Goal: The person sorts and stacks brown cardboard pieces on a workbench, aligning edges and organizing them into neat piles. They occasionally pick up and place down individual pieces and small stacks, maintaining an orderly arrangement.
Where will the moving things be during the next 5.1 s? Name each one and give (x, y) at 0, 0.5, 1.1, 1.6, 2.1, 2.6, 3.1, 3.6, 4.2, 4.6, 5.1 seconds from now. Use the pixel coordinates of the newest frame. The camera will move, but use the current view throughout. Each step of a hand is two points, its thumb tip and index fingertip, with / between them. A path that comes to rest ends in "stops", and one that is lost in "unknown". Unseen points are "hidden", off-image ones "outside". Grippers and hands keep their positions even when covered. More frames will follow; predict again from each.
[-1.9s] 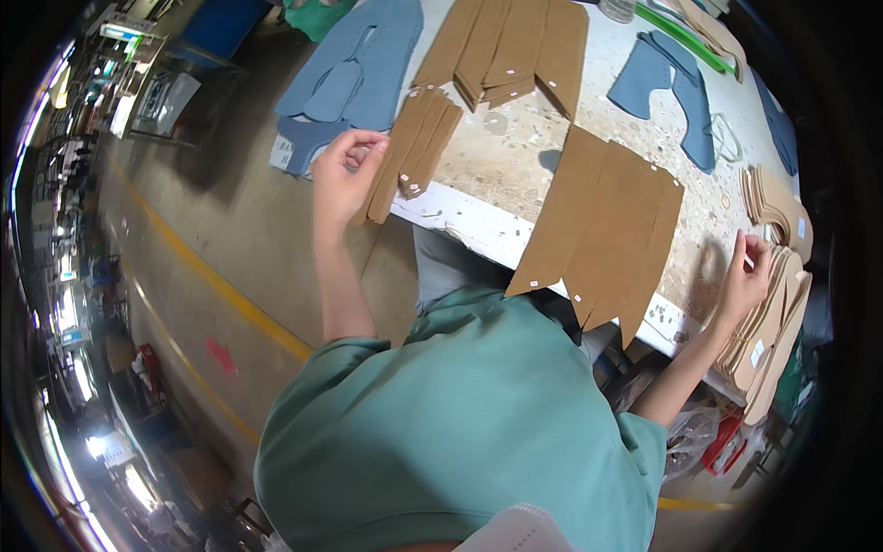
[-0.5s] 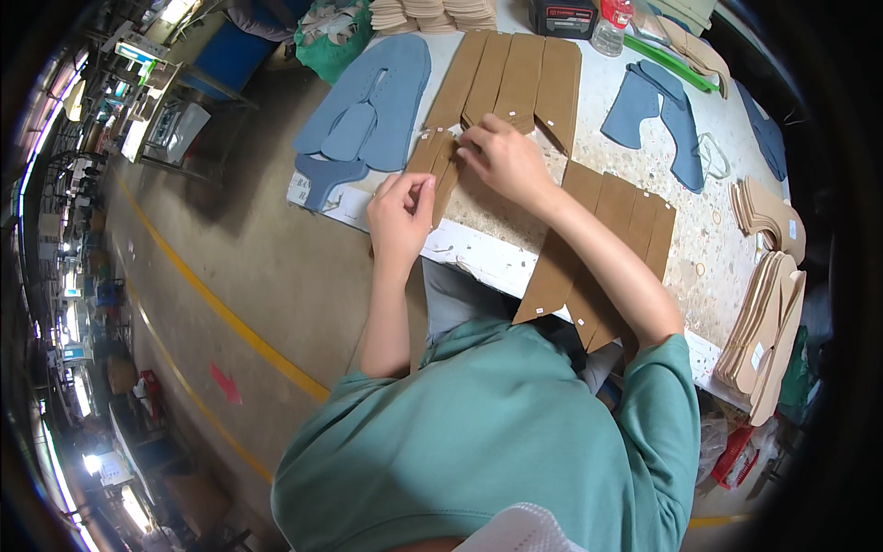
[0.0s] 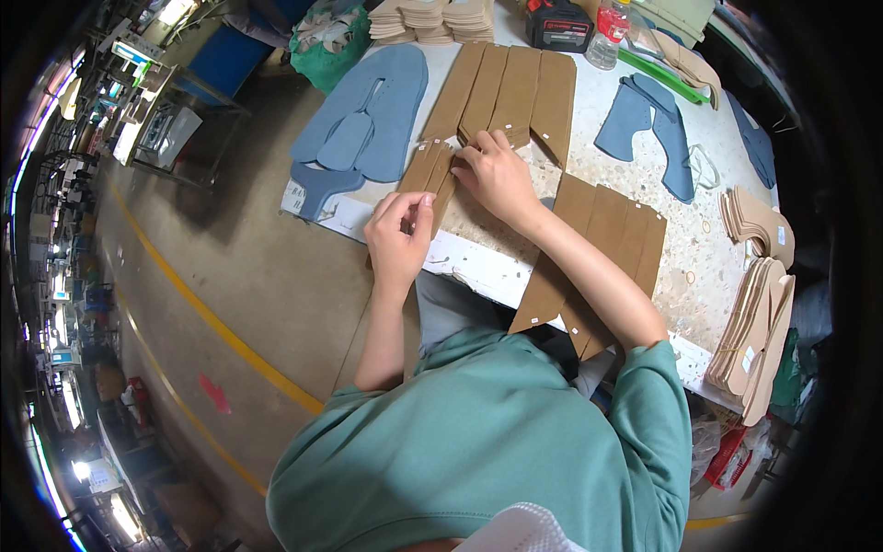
short brown strip: (444, 192) (476, 187) (535, 223) (542, 242) (568, 247) (575, 272) (563, 260) (573, 288) (571, 262) (556, 250) (587, 262)
left hand: (426, 200)/(427, 198) (470, 193)/(486, 187) (532, 240)/(535, 234) (533, 251)/(525, 261) (555, 266)/(551, 264) (561, 284)/(560, 284) (542, 269)/(549, 277) (575, 283)/(574, 299) (568, 272)/(576, 272) (540, 290)/(536, 301) (536, 257)/(529, 265)
right hand: (461, 171)/(465, 158) (485, 178)/(478, 170) (551, 239)/(550, 223) (547, 266)/(556, 261) (571, 262)/(580, 259) (571, 283)/(584, 280) (658, 284)/(660, 283) (581, 275)/(574, 275) (584, 232)/(584, 235) (564, 208)/(575, 213) (625, 270)/(631, 277)

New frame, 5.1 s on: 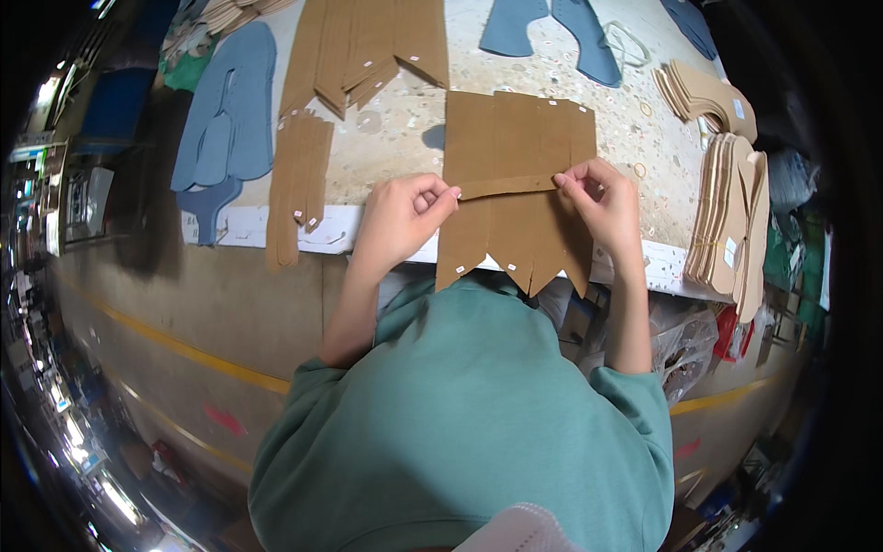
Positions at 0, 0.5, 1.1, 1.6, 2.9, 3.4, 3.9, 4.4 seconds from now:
short brown strip: (317, 172) (317, 172) (317, 172) (293, 154) (503, 182) stops
long round-tipped brown strip: hidden hidden hidden hidden (287, 191) (287, 191) (287, 170) (327, 188)
left hand: (447, 195)/(443, 206) (360, 167)/(356, 167) (300, 173)/(291, 172) (307, 174)/(298, 172) (422, 184)/(414, 175) (263, 169)/(257, 166) (284, 154)/(272, 153) (327, 194)/(318, 183)
right hand: (558, 179)/(568, 185) (563, 177)/(570, 176) (569, 167)/(572, 171) (570, 169)/(571, 172) (558, 196)/(567, 193) (566, 184)/(569, 186) (569, 183)/(572, 187) (552, 191)/(542, 192)

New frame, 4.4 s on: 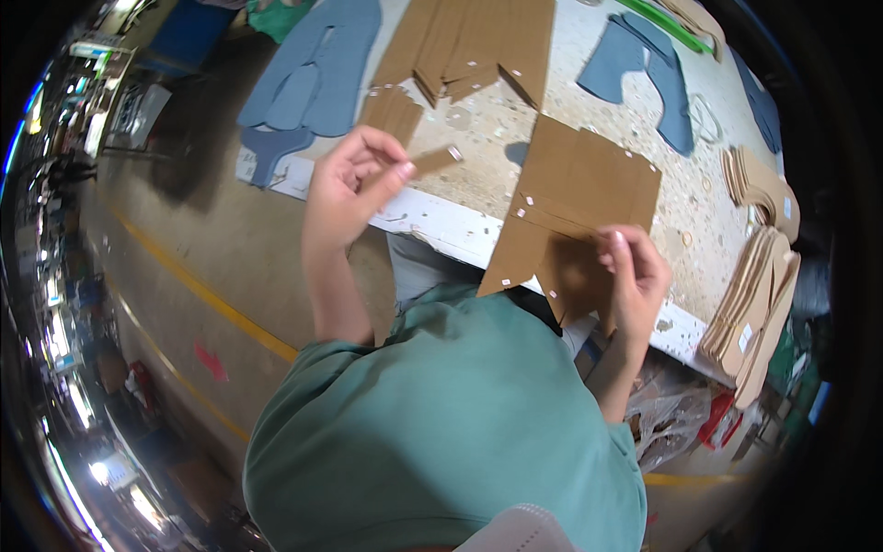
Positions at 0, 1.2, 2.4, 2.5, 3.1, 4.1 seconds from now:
long round-tipped brown strip: (413, 167) (573, 190) stops
long round-tipped brown strip: hidden (358, 160) (532, 237) (540, 228) (565, 194) (567, 196)
left hand: (407, 172)/(401, 159) (340, 115)/(335, 115) (514, 227)/(522, 213) (515, 216)/(524, 203) (462, 128)/(463, 119) (504, 164)/(507, 149)
right hand: (609, 235)/(600, 233) (645, 215)/(650, 217) (571, 252)/(566, 233) (589, 242)/(586, 227) (678, 207)/(678, 201) (662, 215)/(660, 204)

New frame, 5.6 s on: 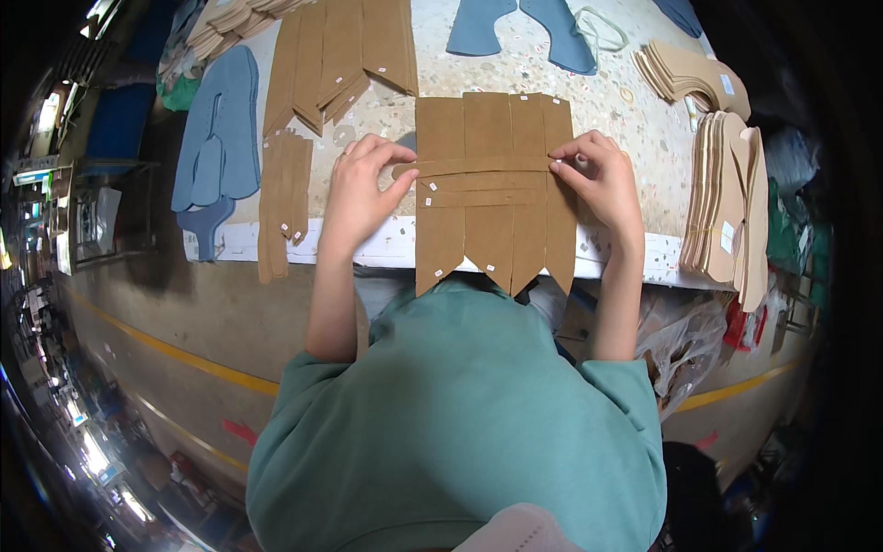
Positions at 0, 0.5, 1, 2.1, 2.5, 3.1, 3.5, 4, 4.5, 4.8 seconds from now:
short brown strip: (480, 197) (480, 197) (480, 197) (480, 197) (476, 210) (552, 158) (592, 152) (650, 161) (625, 170) (627, 156)
short brown strip: (484, 182) (484, 182) (484, 182) (502, 183) (474, 119) (557, 135) (591, 141) (648, 160) (624, 170) (626, 156)
long round-tipped brown strip: (476, 164) (519, 172) (624, 191) (619, 184) stops
long round-tipped brown strip: (476, 166) (512, 169) (618, 188) stops
left hand: (409, 173)/(407, 160) (437, 213)/(460, 206) (605, 271)/(616, 251) (508, 185)/(501, 174) (472, 118)/(470, 113) (536, 134)/(551, 118) (584, 128)/(594, 130) (650, 202)/(656, 219) (572, 208)/(583, 221) (443, 166)/(462, 167)
right hand: (560, 164)/(561, 155) (583, 129)/(582, 103) (611, 109)/(609, 89) (587, 144)/(592, 136) (529, 203)/(535, 193) (568, 122)/(579, 82) (594, 125)/(596, 103) (641, 113)/(640, 98) (623, 139)/(630, 118) (621, 167)/(633, 141)

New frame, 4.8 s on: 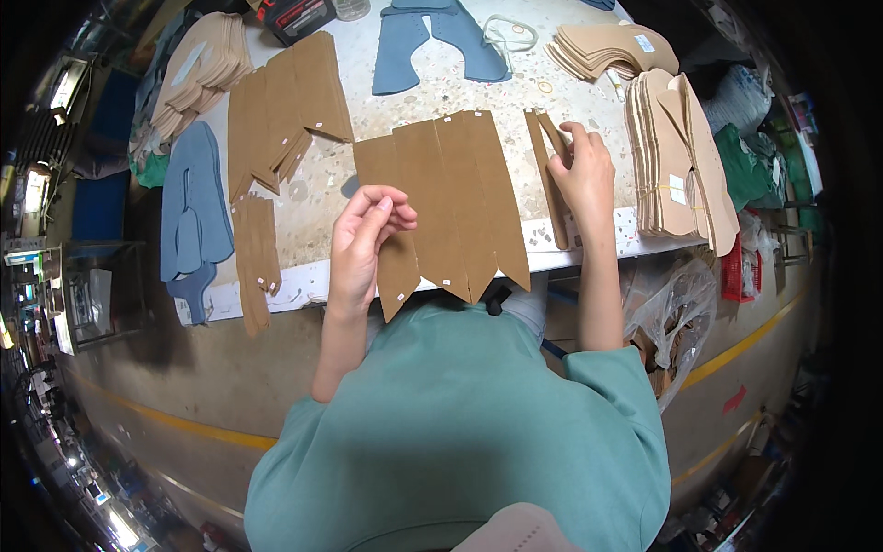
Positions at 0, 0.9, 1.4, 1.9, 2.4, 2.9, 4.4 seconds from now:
wide notched brown panel: (385, 177) (385, 177) (385, 177) (385, 177) (385, 177) (385, 177) (425, 190)
wide notched brown panel: (466, 200) (466, 200) (466, 200) (466, 200) (466, 200) (463, 206) (599, 175)
wide notched brown panel: (499, 195) (499, 195) (499, 190) (515, 182) (472, 197) (468, 199) (599, 175)
left hand: (380, 200)/(398, 197) (332, 216)/(344, 210) (361, 219)/(354, 201) (386, 232)/(377, 199) (388, 237)/(375, 197) (387, 237)/(377, 198) (415, 203)/(393, 139)
right hand: (559, 158)/(565, 130) (558, 149)/(563, 125) (502, 199)/(512, 149) (531, 197)/(514, 167) (487, 227)/(477, 179) (496, 215)/(497, 173) (475, 218)/(463, 186)

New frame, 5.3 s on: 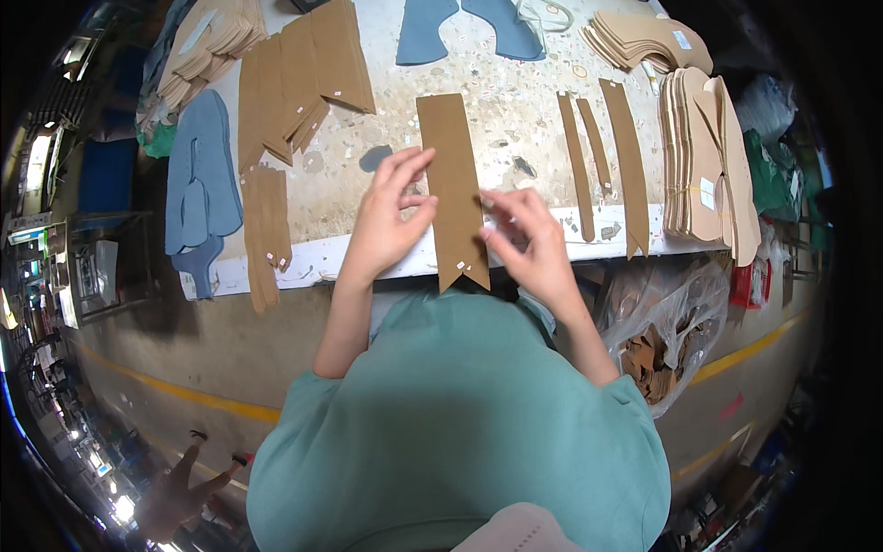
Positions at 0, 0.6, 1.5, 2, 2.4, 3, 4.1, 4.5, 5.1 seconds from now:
wide notched brown panel: (454, 189) (501, 176) (537, 168) stops
wide notched brown panel: (454, 189) (501, 176) (537, 168) stops
white looped tie band: (545, 15) (545, 15) (545, 15) (692, 28) (728, 344) hidden hidden hidden hidden
left hand: (431, 206)/(431, 150) (453, 219)/(460, 174) (466, 206)/(471, 186) (461, 204)/(468, 186) (463, 210)/(473, 191) (467, 216)/(477, 196) (230, 232)/(229, 229) (290, 115)/(283, 109) (291, 97)/(290, 89)
right hand: (491, 229)/(486, 193) (513, 184)/(503, 153) (565, 43)/(564, 24) (711, 49)/(704, 28) (739, 367)/(736, 364) (678, 342)/(683, 341) (414, 213)/(402, 196) (410, 218)/(396, 195) (359, 94)/(356, 78)

